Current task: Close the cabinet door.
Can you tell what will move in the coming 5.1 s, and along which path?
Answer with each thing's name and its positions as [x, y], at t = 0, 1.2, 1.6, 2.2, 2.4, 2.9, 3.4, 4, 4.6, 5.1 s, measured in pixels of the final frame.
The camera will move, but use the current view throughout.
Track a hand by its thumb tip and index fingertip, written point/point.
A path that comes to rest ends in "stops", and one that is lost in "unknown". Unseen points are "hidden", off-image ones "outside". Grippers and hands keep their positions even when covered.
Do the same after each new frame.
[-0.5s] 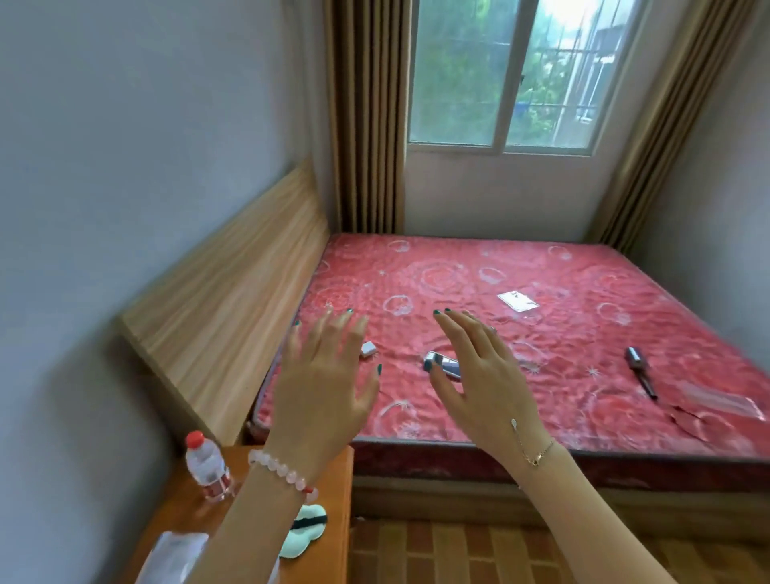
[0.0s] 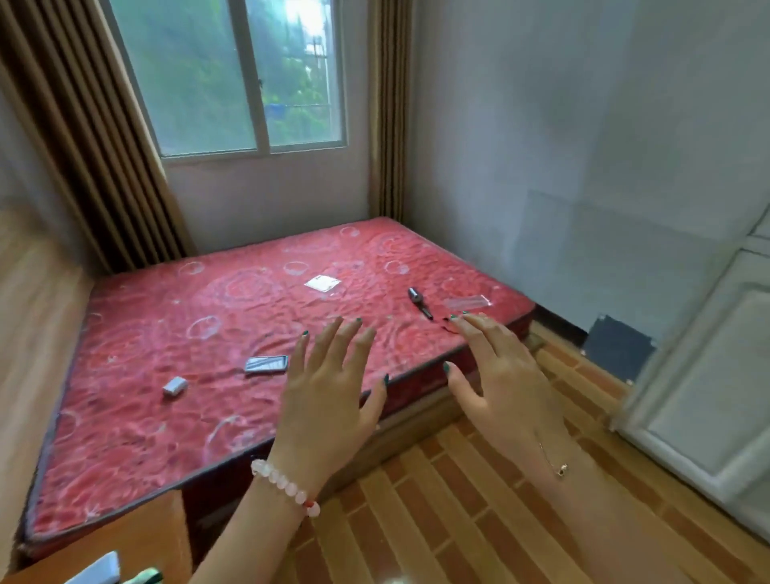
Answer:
left hand: [381, 373]/[369, 334] outside outside unknown
right hand: [446, 363]/[452, 320] outside unknown

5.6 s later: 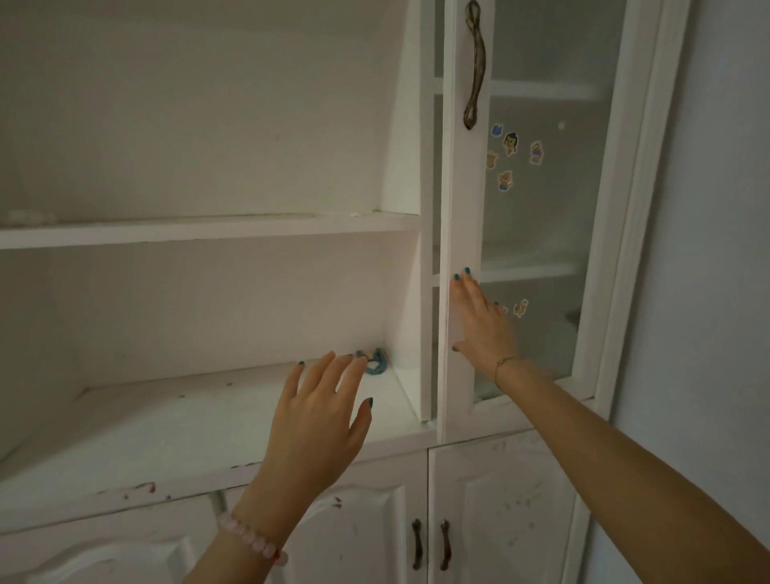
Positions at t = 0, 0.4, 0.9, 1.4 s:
left hand: [366, 400]/[358, 371] [365, 405]/[356, 381] [402, 390]/[388, 374] [414, 389]/[397, 372]
right hand: [456, 346]/[457, 277] [447, 338]/[452, 269] [442, 337]/[449, 265] [435, 326]/[441, 261]

